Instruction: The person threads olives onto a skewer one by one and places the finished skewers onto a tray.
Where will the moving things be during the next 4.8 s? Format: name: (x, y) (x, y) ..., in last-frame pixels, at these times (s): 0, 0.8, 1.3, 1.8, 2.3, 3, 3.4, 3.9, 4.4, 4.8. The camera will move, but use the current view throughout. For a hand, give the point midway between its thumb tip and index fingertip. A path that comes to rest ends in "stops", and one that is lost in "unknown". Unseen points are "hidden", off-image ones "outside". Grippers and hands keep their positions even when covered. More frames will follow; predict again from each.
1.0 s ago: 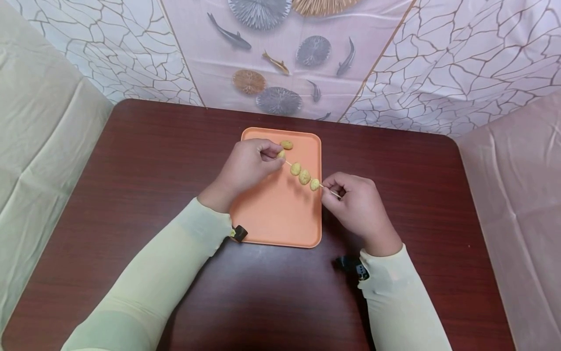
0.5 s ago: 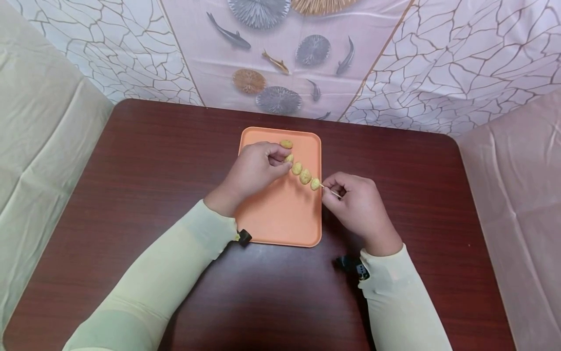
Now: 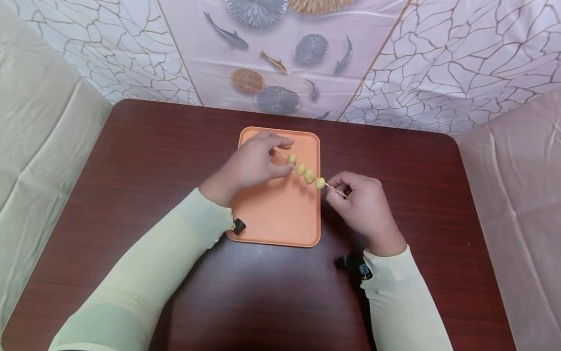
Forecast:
wooden skewer with green olives: (310, 175) (327, 170) (327, 170) (325, 170) (317, 175) (312, 179) stops
green olive: (292, 160) (311, 154) (310, 156) (308, 156) (296, 159) (292, 165) (291, 165) (290, 164) stops
green olive: (285, 143) (285, 143) (286, 142) (281, 141) (267, 144) (265, 151) (265, 152) (263, 148) stops
left hand: (298, 156) (290, 144) (288, 143) (287, 142) (275, 147) (273, 153) (273, 153) (269, 149) stops
right hand: (336, 188) (353, 185) (353, 185) (352, 186) (343, 189) (339, 192) (338, 192) (338, 192) (333, 192) (331, 193)

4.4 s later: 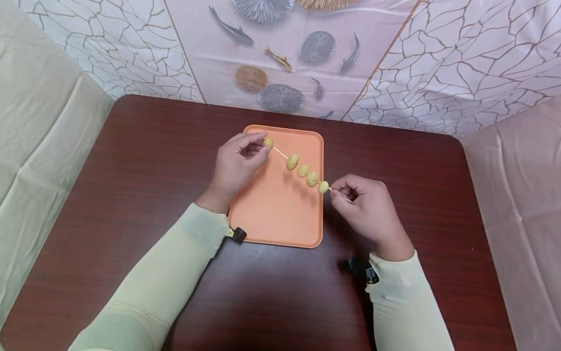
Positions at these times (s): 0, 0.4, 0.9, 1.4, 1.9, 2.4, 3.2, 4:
wooden skewer with green olives: (312, 178) (311, 180) (307, 180) (305, 180) (304, 181) (299, 186) (314, 171) (297, 174)
green olive: (292, 162) (290, 163) (288, 164) (288, 163) (287, 164) (285, 168) (305, 156) (296, 156)
green olive: (267, 142) (268, 145) (273, 149) (278, 155) (279, 157) (278, 161) (300, 149) (295, 148)
left hand: (275, 143) (275, 146) (280, 150) (285, 155) (286, 158) (285, 161) (281, 159) (280, 159)
right hand: (337, 192) (335, 193) (329, 194) (329, 194) (329, 196) (324, 205) (331, 196) (307, 197)

